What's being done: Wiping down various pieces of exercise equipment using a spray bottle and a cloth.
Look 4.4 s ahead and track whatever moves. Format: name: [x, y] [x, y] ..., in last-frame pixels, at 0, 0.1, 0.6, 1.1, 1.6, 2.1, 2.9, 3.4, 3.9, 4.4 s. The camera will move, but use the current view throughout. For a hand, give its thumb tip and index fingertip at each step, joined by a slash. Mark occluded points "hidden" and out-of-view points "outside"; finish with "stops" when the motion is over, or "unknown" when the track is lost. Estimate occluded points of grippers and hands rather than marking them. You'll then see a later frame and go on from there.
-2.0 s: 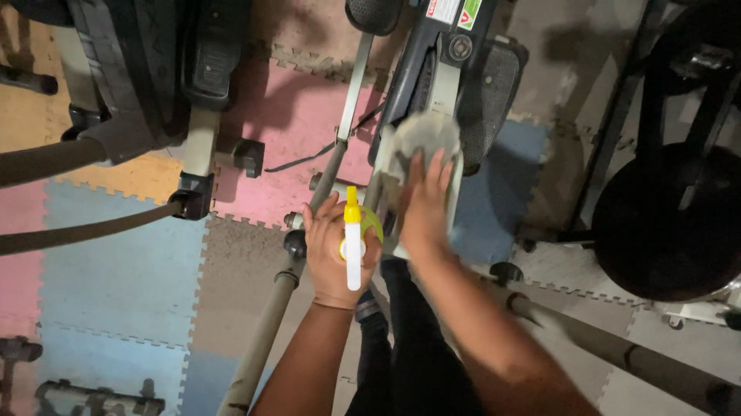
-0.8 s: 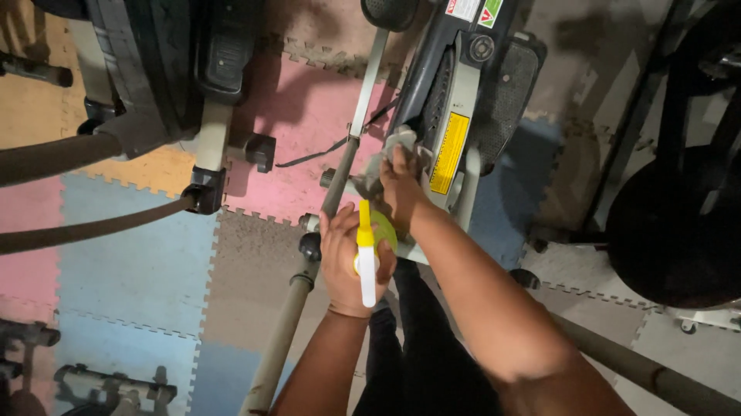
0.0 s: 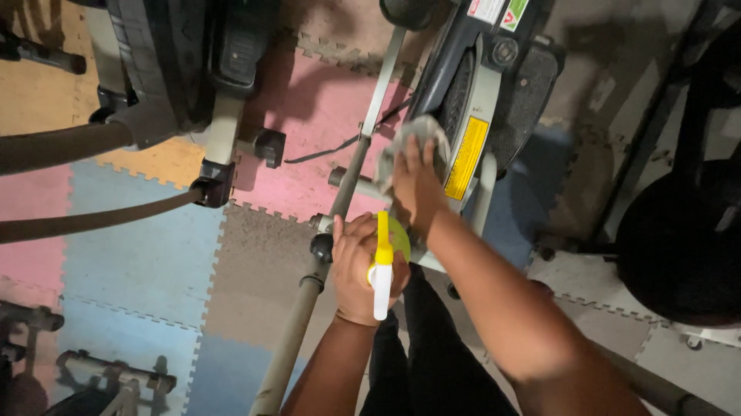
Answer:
green spray bottle with white and yellow nozzle: [386, 259] [387, 262] [390, 257] [392, 253] [393, 255] [394, 240] [417, 251] [412, 258] [413, 260] [418, 259]
gray cloth with beige edging: [413, 148] [411, 163] [421, 143] [422, 165] [419, 144] [494, 201] [485, 136] [469, 184] [484, 155] [440, 178]
left hand: [406, 248]/[391, 234] [407, 251]/[393, 237] [406, 246]/[397, 233] [409, 242]/[397, 230] [413, 244]/[401, 229] [410, 234]/[401, 224] [438, 246]/[422, 235] [432, 251]/[421, 239] [433, 251]/[424, 238] [437, 252]/[428, 239]
right hand: [403, 187]/[402, 152] [399, 205]/[397, 170] [400, 169]/[399, 145] [417, 221]/[390, 191] [418, 158]/[417, 134] [485, 233]/[494, 202] [479, 145]/[496, 134] [460, 236]/[457, 195] [471, 174]/[488, 158] [432, 226]/[427, 192]

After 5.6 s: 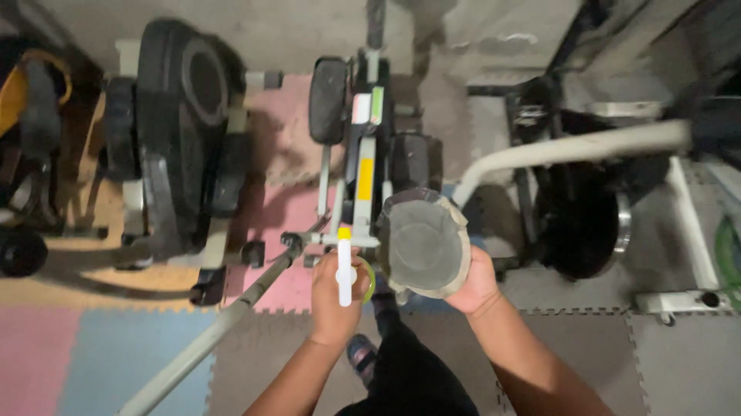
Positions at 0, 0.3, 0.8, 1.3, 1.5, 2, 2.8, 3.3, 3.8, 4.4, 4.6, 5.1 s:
green spray bottle with white and yellow nozzle: [350, 273] [369, 276] [443, 264] [542, 259] [567, 266] [551, 282] [490, 289] [448, 311] [444, 318] [503, 300] [513, 298] [466, 297]
gray cloth with beige edging: [425, 244] [506, 230] outside [738, 95] outside outside [674, 112] [488, 167] [434, 236] [508, 229] [518, 228] [532, 233]
left hand: [364, 275]/[357, 264] [389, 276]/[383, 257] [464, 267]/[456, 251] [561, 265]/[560, 243] [584, 271]/[581, 250] [571, 285]/[565, 269] [509, 277]/[495, 254] [463, 299]/[456, 290] [455, 308]/[421, 246] [514, 296]/[502, 237] [539, 292]/[516, 232] [487, 281]/[458, 239]
right hand: [454, 241]/[436, 234] [554, 250]/[519, 223] outside [659, 131]/outside [697, 93]/outside outside [632, 128]/[716, 114] [473, 173]/[492, 158] [432, 248]/[435, 225] [513, 237]/[506, 225] [518, 233]/[519, 220] [516, 237]/[536, 215]

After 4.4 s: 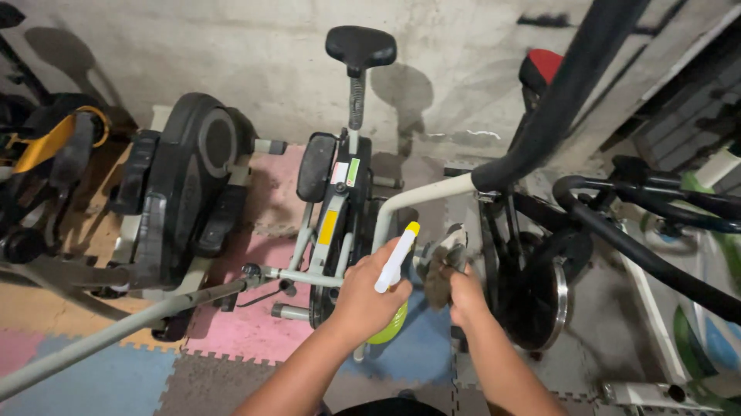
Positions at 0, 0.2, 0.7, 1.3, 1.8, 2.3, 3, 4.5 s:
green spray bottle with white and yellow nozzle: [391, 289] [400, 289] [374, 293] [365, 292] [357, 299] [342, 302] [329, 309] [377, 294]
gray cloth with beige edging: [442, 263] [451, 264] [455, 265] [468, 193] [458, 196] [438, 192] [395, 217] [495, 197]
left hand: [399, 286]/[399, 241] [417, 285]/[413, 240] [390, 280]/[379, 248] [380, 289]/[372, 253] [366, 293]/[361, 256] [352, 296]/[345, 259] [338, 305]/[330, 267] [384, 293]/[380, 252]
right hand: [444, 270]/[442, 260] [448, 267]/[455, 259] [438, 263]/[464, 253] [455, 228]/[474, 176] [448, 217]/[477, 178] [411, 188]/[435, 180] [375, 211]/[400, 215] [487, 195]/[492, 180]

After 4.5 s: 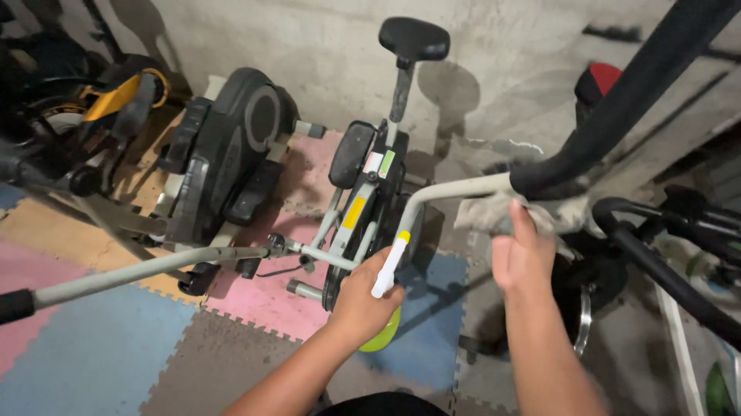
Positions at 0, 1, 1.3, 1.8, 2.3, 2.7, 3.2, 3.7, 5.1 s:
green spray bottle with white and yellow nozzle: [386, 294] [260, 371] outside outside outside outside outside outside outside
gray cloth with beige edging: [521, 215] [385, 290] [347, 293] [141, 270] [74, 310] [161, 296] [235, 269] [131, 306] [118, 318]
left hand: [393, 293]/[395, 253] [264, 362]/[237, 327] [179, 406]/[132, 361] outside outside outside/[67, 396] outside/[64, 393] outside outside/[58, 405]
right hand: [512, 212]/[520, 197] [402, 295]/[388, 284] [362, 295]/[354, 290] [146, 317]/[154, 273] [107, 314]/[72, 283] [179, 295]/[162, 265] [245, 267]/[233, 249] [142, 292]/[139, 278] [136, 321]/[112, 294]

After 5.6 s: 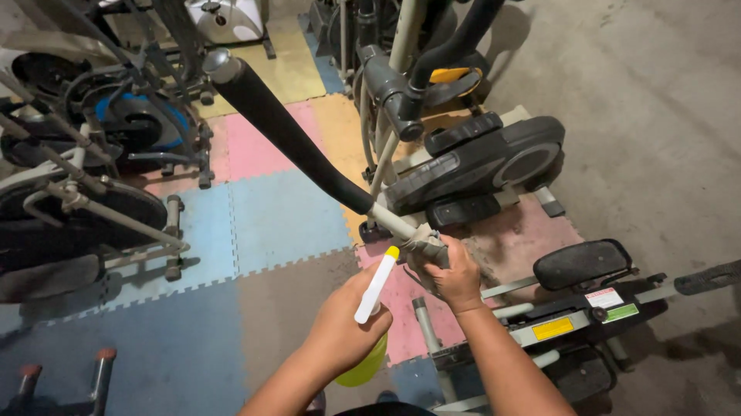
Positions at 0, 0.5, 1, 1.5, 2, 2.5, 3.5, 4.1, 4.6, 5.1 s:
green spray bottle with white and yellow nozzle: [368, 317] [388, 330] [393, 338] [405, 342] [415, 349] [383, 316] [376, 323] [301, 319] [186, 311] [125, 298]
gray cloth with beige edging: [425, 248] [432, 259] [442, 278] [499, 342] [498, 349] [464, 249] [443, 263] [432, 271] [290, 272] [272, 234]
left hand: [380, 318]/[385, 264] [401, 328]/[399, 276] [407, 338]/[403, 287] [416, 342]/[415, 302] [423, 346]/[422, 319] [393, 316]/[385, 270] [387, 318]/[377, 274] [310, 316]/[298, 272] [197, 305]/[196, 259] [134, 294]/[145, 248]
right hand: [428, 265]/[441, 236] [429, 266]/[449, 244] [445, 280]/[454, 260] [507, 340]/[507, 330] [506, 349]/[505, 338] [474, 261]/[468, 239] [438, 268]/[450, 246] [438, 253]/[447, 253] [297, 263]/[296, 255] [295, 212]/[279, 213]

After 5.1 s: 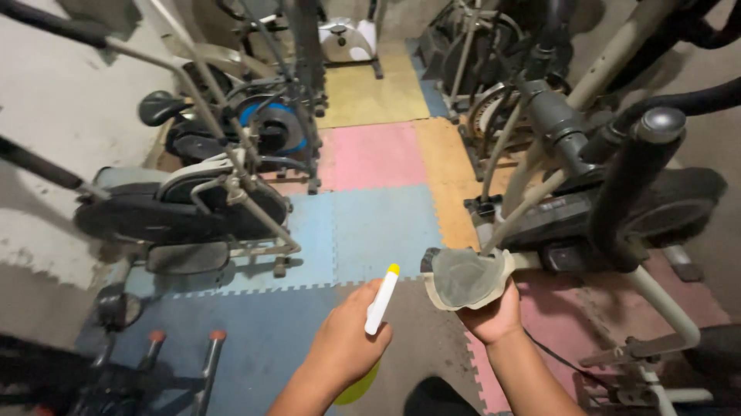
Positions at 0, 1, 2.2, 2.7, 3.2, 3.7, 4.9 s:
green spray bottle with white and yellow nozzle: [369, 332] [423, 159] [432, 84] [476, 68] [506, 49] [508, 36] [527, 85]
gray cloth with beige edging: [467, 278] [483, 170] [516, 116] [564, 76] outside [609, 55] [595, 119]
left hand: [379, 331]/[384, 283] [429, 159]/[446, 136] [437, 84]/[462, 73] [481, 68]/[506, 58] [512, 46]/[535, 39] [515, 34]/[539, 28] [536, 80]/[548, 87]
right hand: [495, 260]/[477, 258] [516, 155]/[499, 149] [542, 116]/[532, 107] [568, 75]/[580, 76] [620, 22]/outside [583, 67]/[594, 42] [586, 124]/[611, 116]

